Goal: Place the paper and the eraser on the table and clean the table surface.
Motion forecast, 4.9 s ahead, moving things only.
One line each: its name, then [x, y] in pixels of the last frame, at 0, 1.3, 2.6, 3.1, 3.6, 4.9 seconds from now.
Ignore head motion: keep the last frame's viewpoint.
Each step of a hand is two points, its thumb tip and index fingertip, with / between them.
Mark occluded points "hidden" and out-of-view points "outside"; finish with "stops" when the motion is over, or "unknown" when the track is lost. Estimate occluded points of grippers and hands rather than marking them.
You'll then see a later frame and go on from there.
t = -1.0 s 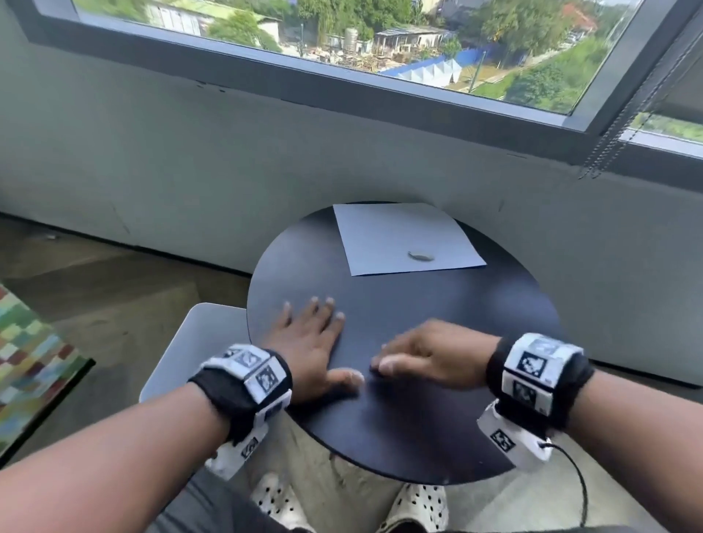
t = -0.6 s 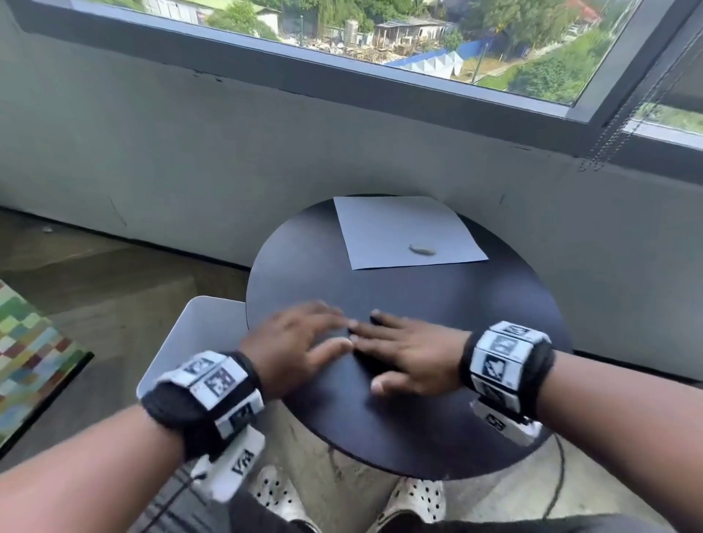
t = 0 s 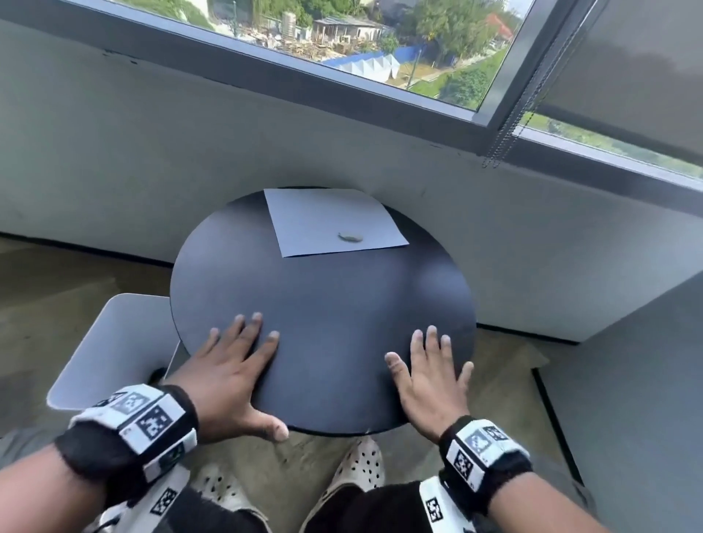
white plastic waste bin: [121, 349] [121, 349] [121, 349] [165, 369] [178, 390] [177, 407]
left hand: [291, 430]/[276, 328] [268, 422]/[259, 320] [179, 305]/[169, 276] [131, 365]/[122, 366] [140, 365]/[134, 368] [137, 398]/[138, 399]
right hand: [392, 354]/[419, 332] [277, 381]/[284, 346] [354, 343]/[379, 319] [373, 359]/[403, 331] [343, 345]/[373, 309] [321, 347]/[354, 324]

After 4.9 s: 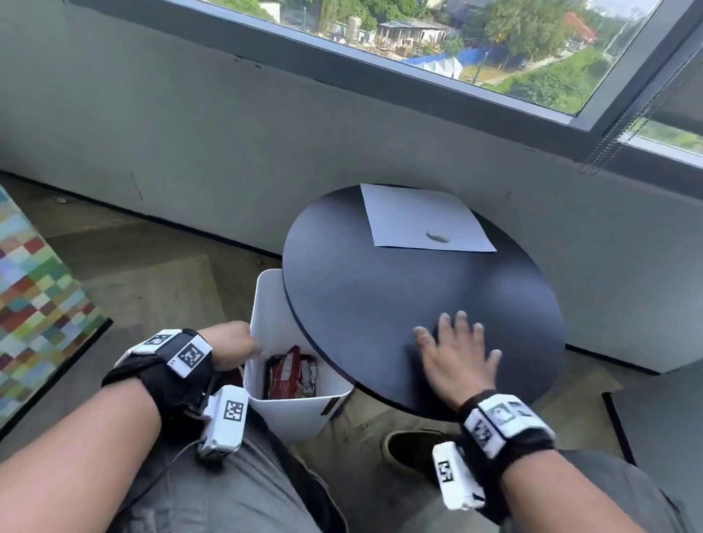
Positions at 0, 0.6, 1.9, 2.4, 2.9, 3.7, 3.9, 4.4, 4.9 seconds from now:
white plastic waste bin: [290, 365] [278, 359] [279, 347] [283, 350] [289, 353] [293, 357] [287, 359] [290, 352] [287, 340]
right hand: [418, 330]/[444, 314] [280, 355]/[294, 318] [303, 297]/[329, 268] [283, 373]/[267, 328] [331, 317]/[327, 277] [462, 350]/[485, 332] [322, 400]/[338, 387] [490, 290]/[514, 272] [343, 354]/[333, 323]

